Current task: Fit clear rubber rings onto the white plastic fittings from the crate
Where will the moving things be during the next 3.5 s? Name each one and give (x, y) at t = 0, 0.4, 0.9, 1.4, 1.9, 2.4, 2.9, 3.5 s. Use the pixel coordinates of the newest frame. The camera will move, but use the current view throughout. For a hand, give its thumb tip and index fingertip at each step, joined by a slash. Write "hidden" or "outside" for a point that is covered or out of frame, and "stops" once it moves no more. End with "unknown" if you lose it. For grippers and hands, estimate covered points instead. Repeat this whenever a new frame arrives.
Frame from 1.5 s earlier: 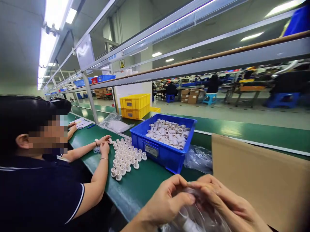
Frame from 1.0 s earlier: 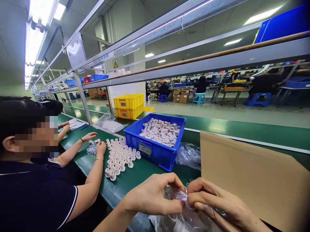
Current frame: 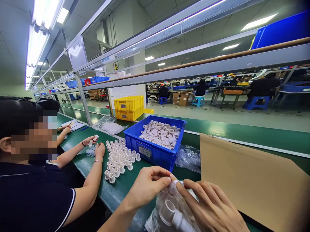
clear plastic bag of white fittings: (172, 211) (172, 211) (176, 210) (176, 212) (175, 229) (177, 223) (177, 223) (178, 220)
left hand: (174, 179)/(175, 178) (174, 180)/(172, 182) (168, 176)/(168, 179) (164, 181)/(166, 186) (181, 198)/(184, 200) (174, 190)/(178, 186) (179, 192)/(180, 188) (173, 186)/(177, 189)
right hand: (196, 198)/(177, 185) (197, 200)/(178, 188) (191, 196)/(180, 196) (201, 205)/(194, 215) (169, 193)/(181, 205) (179, 193)/(185, 203) (186, 191)/(180, 195) (187, 193)/(190, 204)

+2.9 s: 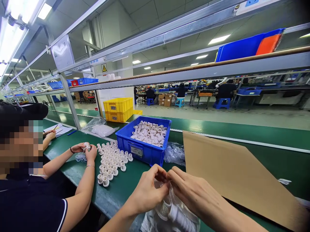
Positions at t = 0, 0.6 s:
left hand: (170, 185)/(171, 181) (165, 180)/(169, 183)
right hand: (176, 183)/(172, 188) (177, 184)/(180, 193)

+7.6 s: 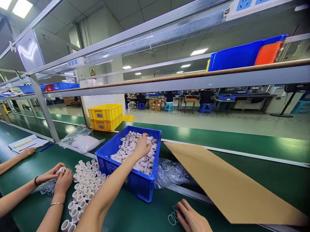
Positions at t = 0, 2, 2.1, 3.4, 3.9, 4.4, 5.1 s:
white plastic fitting: hidden outside outside (124, 202) stops
left hand: (140, 152)/(137, 144) outside outside (133, 167)/(135, 167) unknown

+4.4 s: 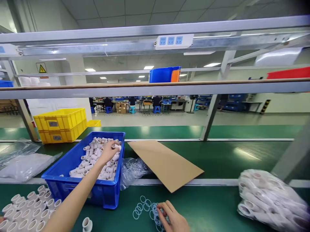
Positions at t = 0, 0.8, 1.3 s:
right hand: (158, 209)/(158, 212) (150, 230)/outside outside

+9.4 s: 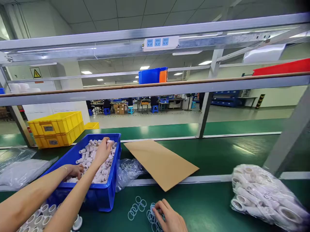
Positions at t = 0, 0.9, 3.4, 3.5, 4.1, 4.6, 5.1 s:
left hand: (113, 144)/(112, 142) outside/(139, 231) (99, 170)/(97, 168) (99, 167)/(97, 165) (97, 160)/(96, 159) outside/(132, 221) outside/(137, 226)

